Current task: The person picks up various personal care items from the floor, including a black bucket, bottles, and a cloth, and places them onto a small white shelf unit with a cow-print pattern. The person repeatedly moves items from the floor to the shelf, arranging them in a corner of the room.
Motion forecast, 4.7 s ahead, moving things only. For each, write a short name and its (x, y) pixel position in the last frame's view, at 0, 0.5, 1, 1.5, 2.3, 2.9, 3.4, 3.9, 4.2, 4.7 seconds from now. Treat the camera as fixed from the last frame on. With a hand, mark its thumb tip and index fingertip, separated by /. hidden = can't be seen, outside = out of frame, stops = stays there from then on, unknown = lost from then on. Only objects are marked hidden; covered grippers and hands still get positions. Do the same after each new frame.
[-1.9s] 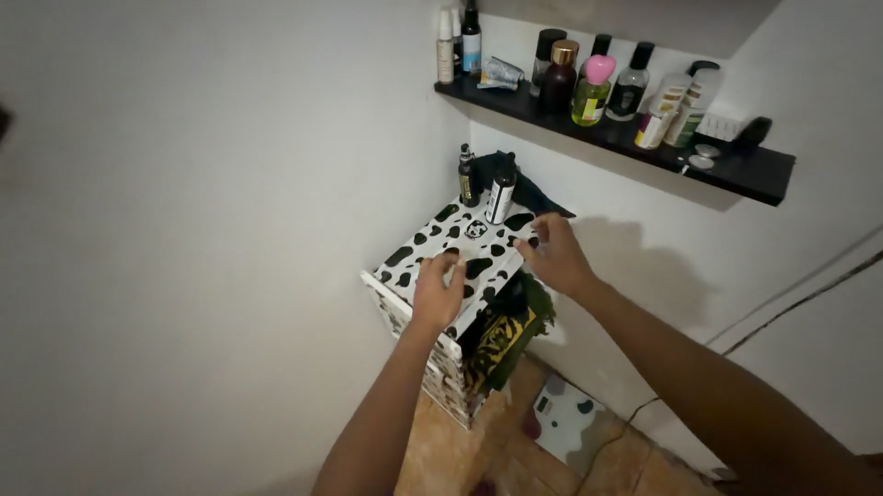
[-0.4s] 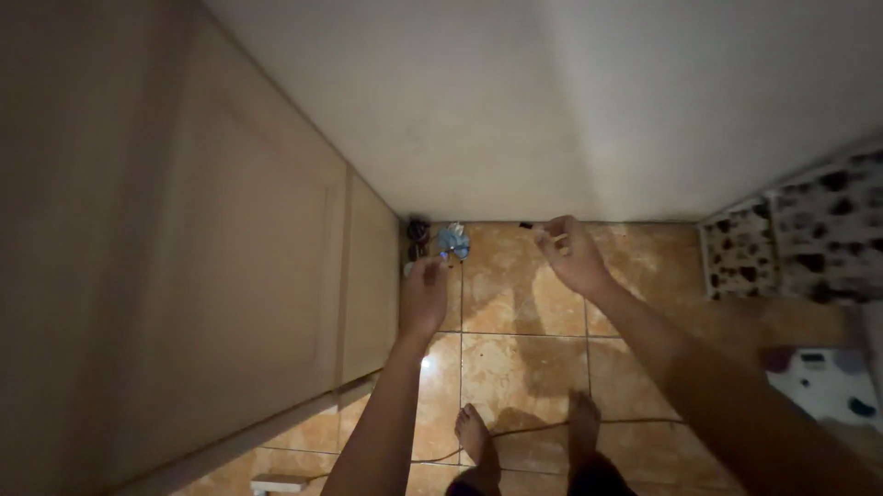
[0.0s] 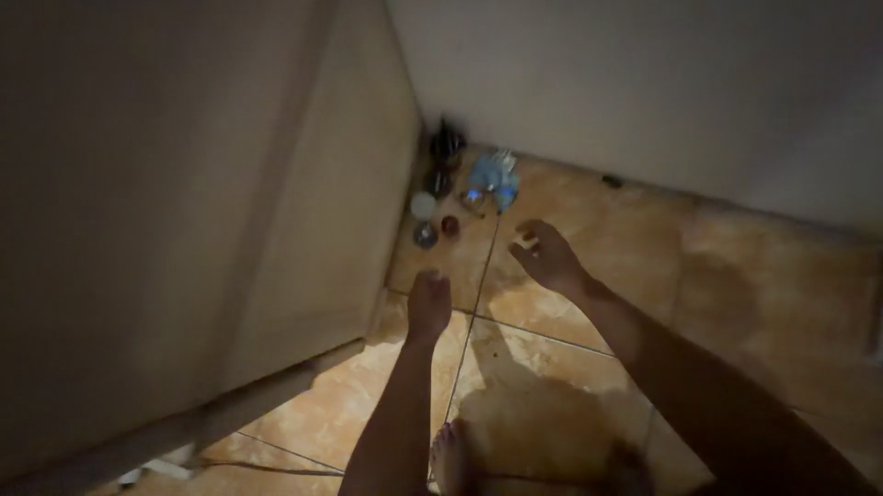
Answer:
orange bottle with brown cap: (450, 226) (455, 229) (480, 223) (572, 161) hidden hidden hidden hidden hidden hidden
left hand: (444, 281)/(436, 275) (459, 243)/(452, 229) (495, 230)/(485, 217) (582, 189)/(560, 149) unknown
right hand: (510, 250)/(520, 230) (458, 245)/(456, 228) (478, 239)/(478, 217) (554, 195)/(562, 168) unknown

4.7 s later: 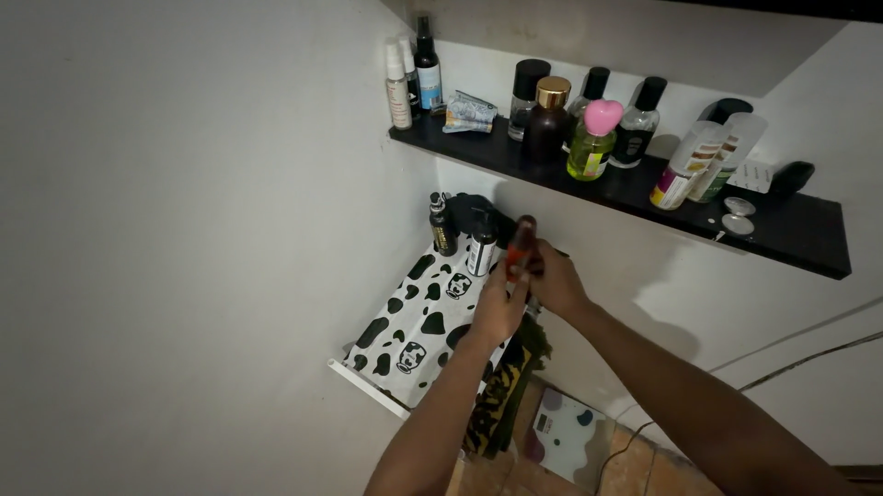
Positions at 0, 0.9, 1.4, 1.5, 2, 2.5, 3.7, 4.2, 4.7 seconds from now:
orange bottle with brown cap: (519, 248) (515, 241) (515, 240) (518, 239) (520, 243) (516, 237) (524, 238) (530, 228) (530, 228)
black pump bottle with white label: (481, 244) (481, 236) (480, 236) (482, 234) (481, 232) (481, 230) (481, 227) (489, 211) (489, 211)
left hand: (525, 275)/(507, 255) (487, 258)/(469, 239) (490, 258)/(472, 239) (489, 258)/(472, 239) (489, 257)/(471, 239) (491, 256)/(467, 236) (487, 261)/(460, 244) (486, 293)/(467, 284) (466, 419)/(446, 406)
right hand: (515, 269)/(525, 248) (510, 262)/(526, 240) (510, 262)/(524, 246) (509, 262)/(523, 246) (508, 261)/(526, 244) (507, 261)/(522, 245) (508, 263)/(527, 235) (532, 264)/(566, 239) (483, 374)/(495, 361)

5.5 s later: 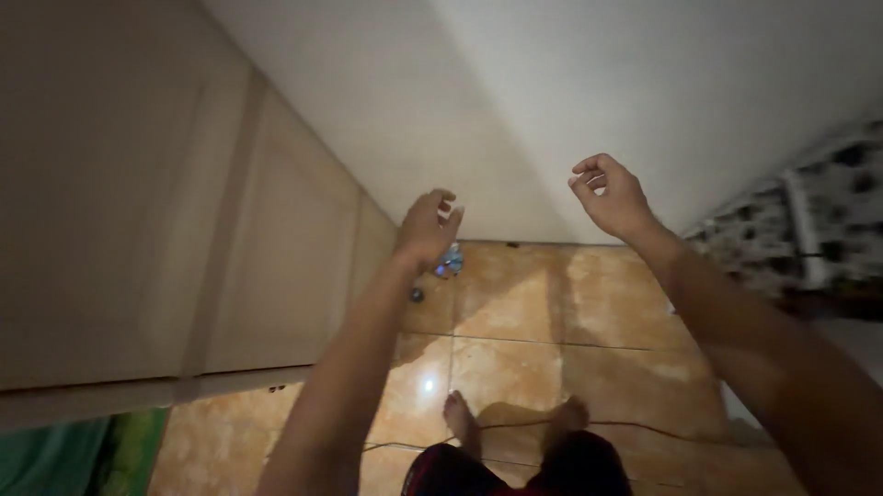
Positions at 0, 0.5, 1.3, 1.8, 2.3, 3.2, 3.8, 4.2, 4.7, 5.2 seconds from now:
small white jar: hidden (385, 257) (397, 271) (399, 267) (427, 252) (579, 193) outside outside outside outside
left hand: (461, 209)/(450, 198) (391, 287)/(383, 273) (404, 280)/(392, 272) (404, 273)/(393, 264) (435, 258)/(419, 249) (571, 229)/(555, 184) (832, 250)/(845, 187) outside outside outside
right hand: (571, 182)/(578, 173) (454, 260)/(457, 252) (408, 282)/(408, 266) (406, 280)/(406, 263) (431, 263)/(438, 245) (565, 222)/(593, 188) (845, 235)/outside outside outside outside

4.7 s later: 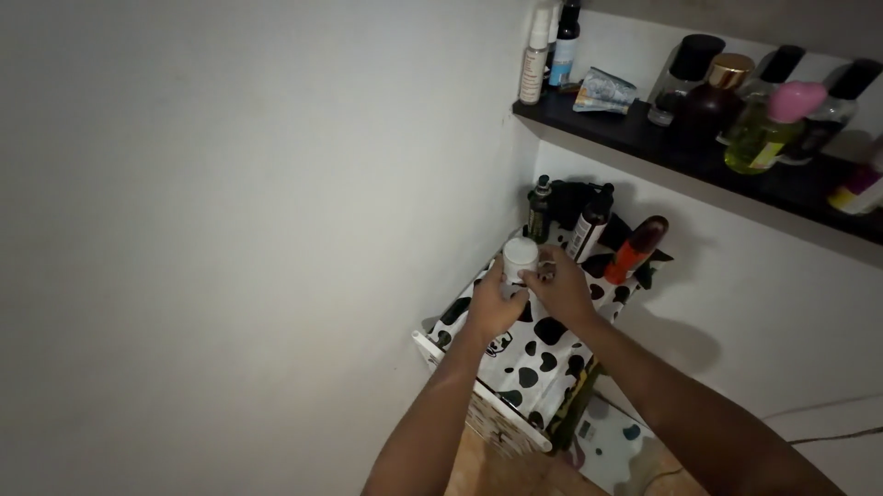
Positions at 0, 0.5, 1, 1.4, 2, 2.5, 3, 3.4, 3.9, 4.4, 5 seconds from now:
small white jar: (520, 259) (524, 259) (566, 293) stops
left hand: (524, 290)/(503, 251) (529, 289)/(503, 242) (526, 304)/(496, 264) (489, 345)/(472, 329) outside outside outside outside outside outside outside
right hand: (522, 274)/(536, 250) (525, 270)/(541, 241) (536, 277)/(555, 244) (519, 324)/(526, 286) (438, 476)/(432, 434) outside outside outside outside outside outside

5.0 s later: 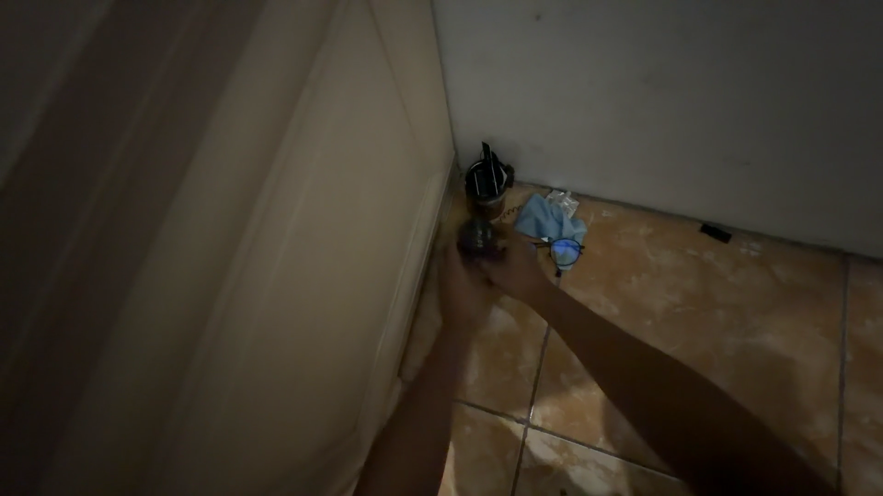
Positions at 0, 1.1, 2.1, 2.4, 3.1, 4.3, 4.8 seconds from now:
black pomade jar: (477, 240) outside hidden hidden hidden hidden hidden
left hand: (498, 272)/(463, 231) outside unknown
right hand: (481, 259)/(491, 224) outside unknown

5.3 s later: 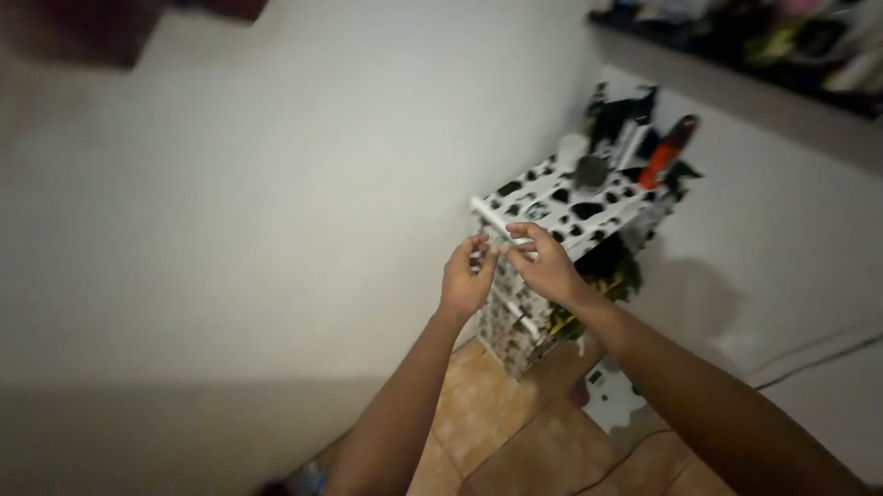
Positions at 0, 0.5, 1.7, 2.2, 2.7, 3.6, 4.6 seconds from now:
small round blue-grey tin: outside outside outside outside outside (345, 401) (547, 286)
left hand: (494, 250)/(486, 237) (322, 342)/(328, 330) outside outside outside (292, 465)/(248, 448) (555, 310)/(529, 278)
right hand: (506, 252)/(510, 230) (341, 345)/(340, 332) outside outside outside (283, 478)/(286, 428) (543, 316)/(563, 283)

